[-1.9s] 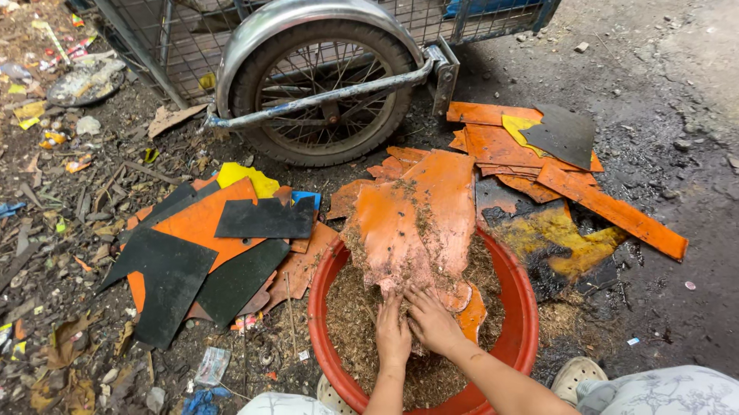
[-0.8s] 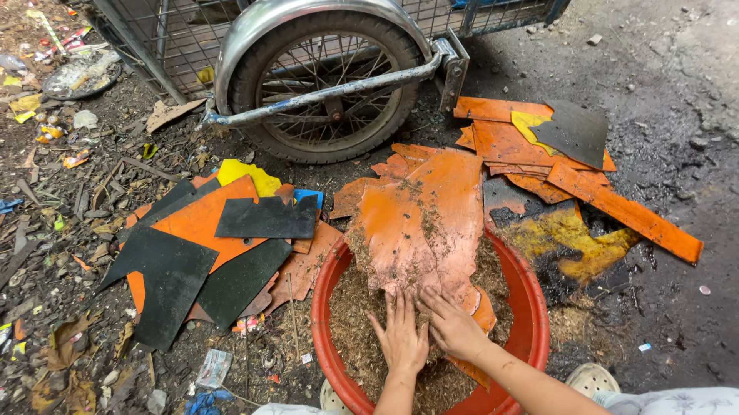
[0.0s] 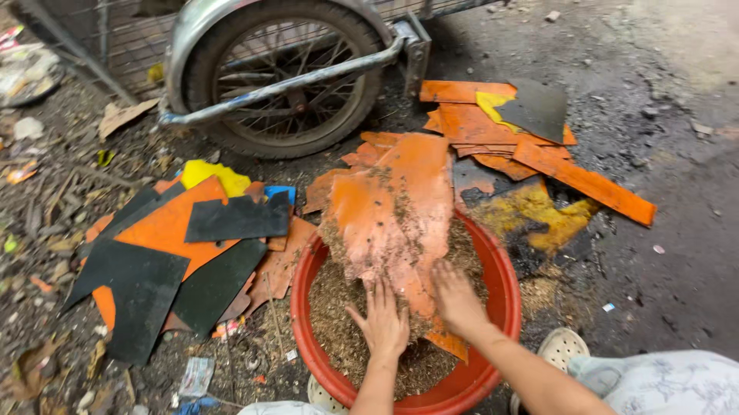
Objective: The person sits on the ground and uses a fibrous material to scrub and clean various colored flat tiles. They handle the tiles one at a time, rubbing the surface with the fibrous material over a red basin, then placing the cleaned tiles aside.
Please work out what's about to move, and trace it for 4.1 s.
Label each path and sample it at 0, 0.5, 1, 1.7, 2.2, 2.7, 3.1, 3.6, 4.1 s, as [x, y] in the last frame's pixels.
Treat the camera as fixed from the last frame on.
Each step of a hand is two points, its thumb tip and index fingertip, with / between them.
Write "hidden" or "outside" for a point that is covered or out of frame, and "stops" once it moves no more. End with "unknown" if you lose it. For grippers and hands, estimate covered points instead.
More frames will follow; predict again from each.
large cracked orange sheet: [395, 225] [400, 219] [391, 213] [396, 220] [404, 210] [403, 217] [403, 229] [397, 230] [395, 228]
left hand: [406, 302]/[384, 275] [413, 305]/[390, 278] [408, 293]/[384, 267] [452, 302]/[422, 275] [442, 270]/[422, 246] [438, 253]/[432, 229] [424, 218]/[424, 199] [443, 306]/[436, 279] [403, 319]/[385, 300]
right hand: [449, 298]/[438, 269] [426, 336]/[436, 300] [415, 343]/[423, 305] [460, 326]/[459, 318] [460, 331]/[460, 325] [461, 334]/[458, 331] [460, 343]/[463, 336] [455, 348]/[459, 340] [452, 340]/[448, 337]

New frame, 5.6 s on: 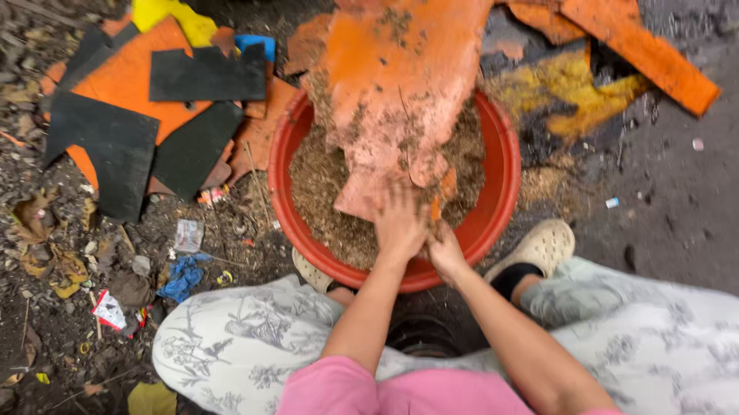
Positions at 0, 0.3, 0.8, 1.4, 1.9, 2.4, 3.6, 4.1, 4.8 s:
large cracked orange sheet: [398, 98] [397, 96] [392, 121] [402, 118] [386, 100] [400, 91] [393, 93] [391, 92] [394, 82]
handful of brown fibrous sawdust: hidden hidden hidden hidden hidden hidden [356, 168] [404, 189] [411, 204]
left hand: [429, 201]/[402, 173] [383, 186]/[375, 154] [443, 146]/[432, 113] [415, 221]/[416, 191] [431, 243]/[416, 208] [379, 179]/[358, 153] [370, 164]/[343, 153] [407, 187]/[393, 160] [382, 221]/[391, 184]
right hand: [426, 226]/[428, 213] [424, 236]/[431, 222] [420, 244]/[424, 232] [421, 238]/[419, 223] [424, 239]/[424, 229] [417, 240]/[419, 229] [426, 234]/[438, 218] [418, 236]/[439, 221] [422, 234]/[431, 222]

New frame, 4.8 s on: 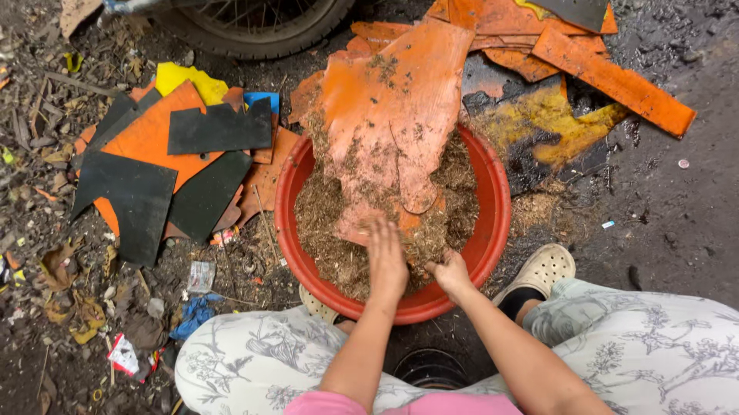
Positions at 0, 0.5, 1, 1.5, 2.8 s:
large cracked orange sheet: [390, 129] [387, 137] [385, 131] [387, 144] [389, 147]
handful of brown fibrous sawdust: [413, 240] [423, 201] [431, 151] [444, 237] hidden
left hand: [387, 257]/[393, 222] [404, 204]/[419, 176] [445, 141]/[427, 115] [446, 242]/[445, 210] [373, 193]/[360, 169]

